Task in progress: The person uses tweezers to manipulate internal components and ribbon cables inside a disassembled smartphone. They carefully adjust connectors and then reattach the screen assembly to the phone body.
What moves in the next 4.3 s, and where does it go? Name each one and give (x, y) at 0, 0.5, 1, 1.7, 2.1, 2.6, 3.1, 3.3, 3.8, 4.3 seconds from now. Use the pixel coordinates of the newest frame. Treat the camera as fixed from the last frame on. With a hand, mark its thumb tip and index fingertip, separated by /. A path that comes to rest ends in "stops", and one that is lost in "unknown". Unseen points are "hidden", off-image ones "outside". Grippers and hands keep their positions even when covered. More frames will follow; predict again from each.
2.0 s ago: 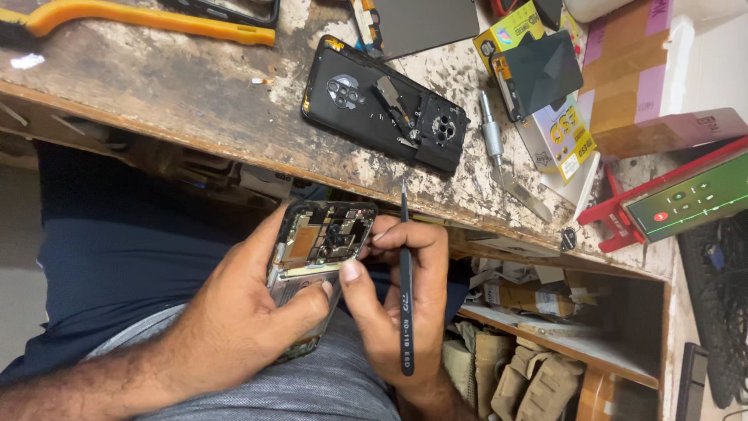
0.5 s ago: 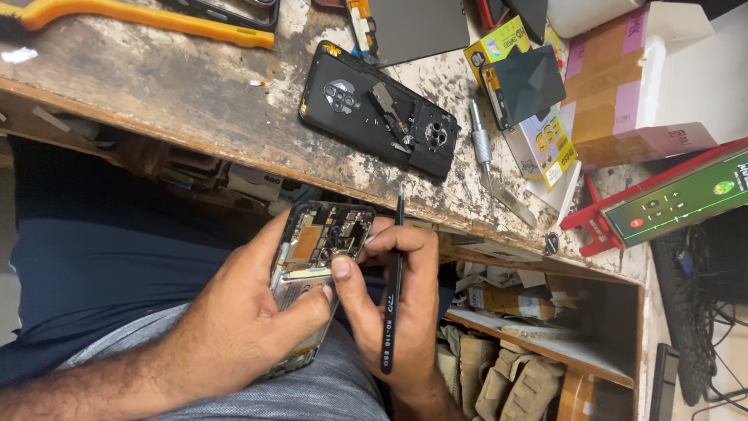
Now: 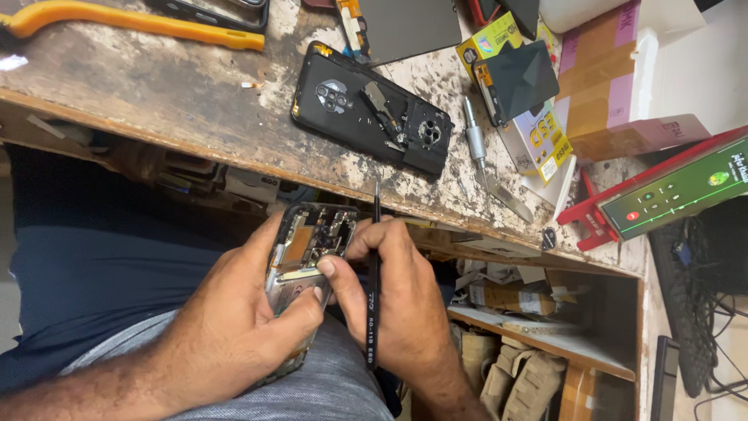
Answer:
opened smartphone with exposed board and battery: (300, 287) (301, 284) (306, 283) (303, 287) (295, 289) (298, 291) (302, 300) stops
black tweezers: (374, 275) (418, 283) (412, 278) (398, 285) (406, 275) (387, 332) (360, 325) (356, 327) (367, 327) (373, 323)
left hand: (317, 300)/(332, 237) (320, 280)/(331, 239) (323, 280)/(335, 241) (329, 287)/(343, 231) (321, 282)/(338, 235) (317, 295)/(336, 237) (314, 312)/(331, 242) (321, 311)/(336, 243) (321, 320)/(342, 247) (322, 327)/(342, 260)
right hand: (326, 263)/(360, 252) (376, 267)/(391, 251) (354, 268)/(386, 246) (344, 266)/(376, 253) (346, 265)/(379, 244) (345, 275)/(379, 259) (319, 295)/(336, 305) (318, 298)/(332, 313) (316, 302)/(340, 313) (321, 298)/(350, 304)

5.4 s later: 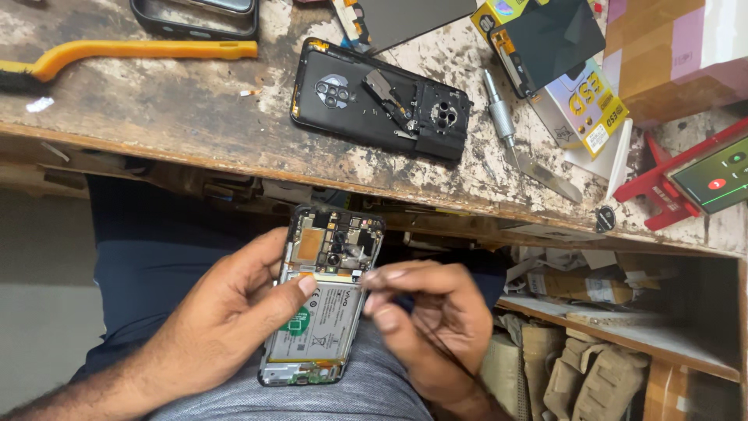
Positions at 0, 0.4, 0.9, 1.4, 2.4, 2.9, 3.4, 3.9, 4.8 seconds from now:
black tweezers: (430, 333) (397, 322) (402, 321) (397, 320) (398, 325) (395, 318) (398, 339) (394, 344) (397, 346)
left hand: (306, 288)/(334, 248) (307, 292)/(335, 261) (306, 303)/(335, 265) (305, 300)/(333, 266) (309, 304)/(337, 286) (307, 310)/(333, 292) (306, 310)/(336, 272) (303, 307)/(337, 283) (310, 316)/(333, 293)
right hand: (384, 313)/(397, 281) (354, 313)/(367, 292) (362, 310)/(366, 293) (362, 311)/(366, 296) (361, 315)/(365, 305) (365, 316)/(364, 305) (355, 335)/(373, 315) (351, 336)/(371, 320) (358, 339)/(375, 332)

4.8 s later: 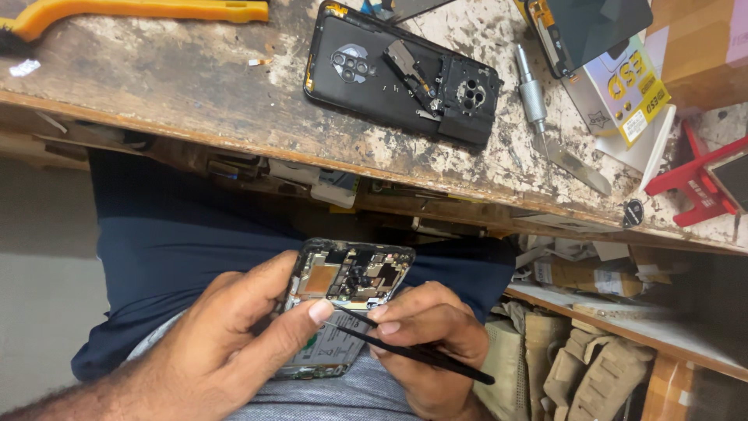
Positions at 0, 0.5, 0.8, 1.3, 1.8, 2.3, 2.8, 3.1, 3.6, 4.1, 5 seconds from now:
left hand: (321, 316)/(346, 291) (321, 315)/(350, 291) (322, 310)/(350, 291) (320, 320)/(340, 299) (323, 321)/(337, 297) (321, 320)/(346, 297) (323, 320)/(344, 307) (322, 325)/(340, 309) (320, 320)/(343, 295) (320, 320)/(344, 300) (322, 326)/(340, 307)

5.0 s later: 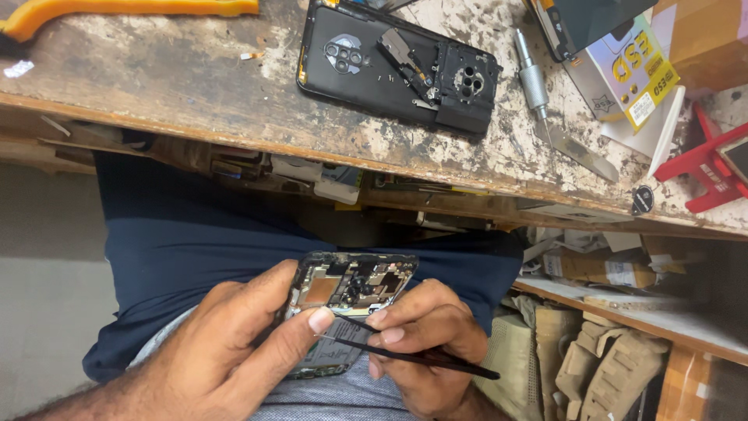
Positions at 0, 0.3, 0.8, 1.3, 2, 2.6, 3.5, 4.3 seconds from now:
opened smartphone with exposed board and battery: (342, 313) (343, 314) (345, 311) (338, 307) (329, 280) (334, 263) (353, 270) (339, 276)
black tweezers: (414, 351) (414, 350) (419, 347) (417, 335) (393, 347) (372, 376) (383, 371) (394, 367)
left hand: (321, 326)/(339, 306) (319, 324)/(334, 306) (319, 323)/(336, 296) (318, 326)/(350, 282) (317, 321)/(336, 231) (316, 314)/(336, 214) (331, 320)/(344, 222) (325, 319)/(344, 219)
right hand: (376, 347)/(393, 338) (380, 349)/(392, 337) (372, 345)/(395, 333) (383, 341)/(403, 326) (314, 309)/(362, 303) (315, 301)/(346, 331) (335, 304)/(371, 328) (350, 306)/(385, 329)

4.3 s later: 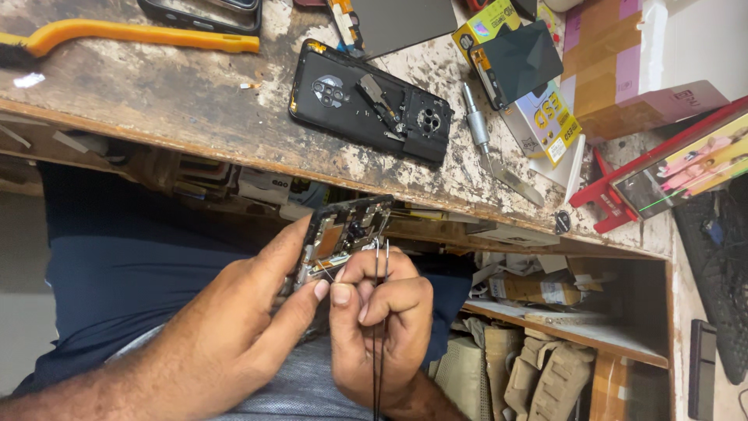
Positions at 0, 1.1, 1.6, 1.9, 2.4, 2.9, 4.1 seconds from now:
opened smartphone with exposed board and battery: (331, 260) (334, 291) (328, 291) (327, 297) (326, 288) (328, 291) (337, 287)
black tweezers: (379, 332) (405, 349) (526, 327) (435, 326) (407, 364) hidden (373, 382)
thin white adhesive strip: (327, 274) (333, 294) hidden hidden hidden hidden hidden
left hand: (320, 295)/(335, 213) (320, 306)/(345, 238) (310, 296)/(330, 226) (310, 300)/(337, 230) (314, 298)/(331, 218) (313, 304)/(333, 219) (322, 316)/(344, 230)
right hand: (340, 286)/(370, 301) (358, 321)/(392, 330) (522, 283)/(518, 266) (412, 332)/(403, 295) (403, 397)/(376, 362) (438, 402)/(387, 374) (363, 407)/(349, 407)

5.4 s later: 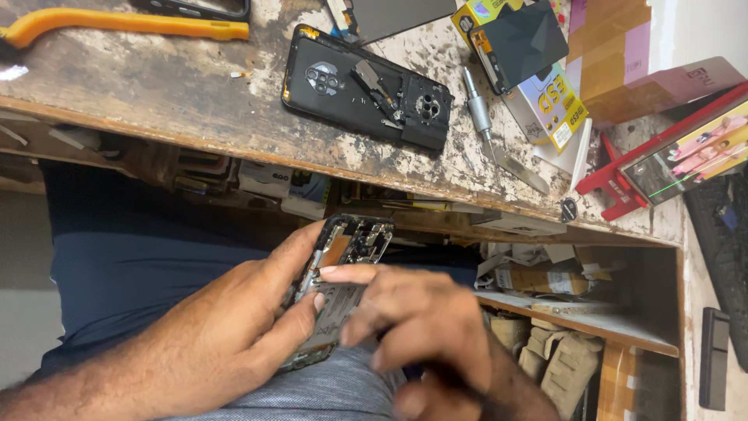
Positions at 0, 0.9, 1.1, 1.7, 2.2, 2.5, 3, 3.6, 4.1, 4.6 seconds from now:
black tweezers: hidden (422, 318) (409, 320) (403, 320) (402, 303) (399, 303) (402, 319) (395, 318) (393, 302) (391, 305)
left hand: (320, 307)/(346, 214) (315, 285)/(338, 231) (314, 281)/(339, 233) (315, 287)/(340, 241) (316, 289)/(340, 252) (314, 289)/(338, 254) (297, 282)/(325, 244) (301, 287)/(322, 245) (304, 290)/(326, 256) (300, 294)/(324, 251)
right hand: (401, 406)/(381, 362) (384, 299)/(397, 280) (370, 301)/(388, 287) (359, 303)/(380, 295) (366, 302)/(383, 290) (362, 302)/(380, 289) (357, 310)/(368, 296) (360, 314)/(371, 298) (364, 299)/(368, 290) (363, 304)/(369, 294)

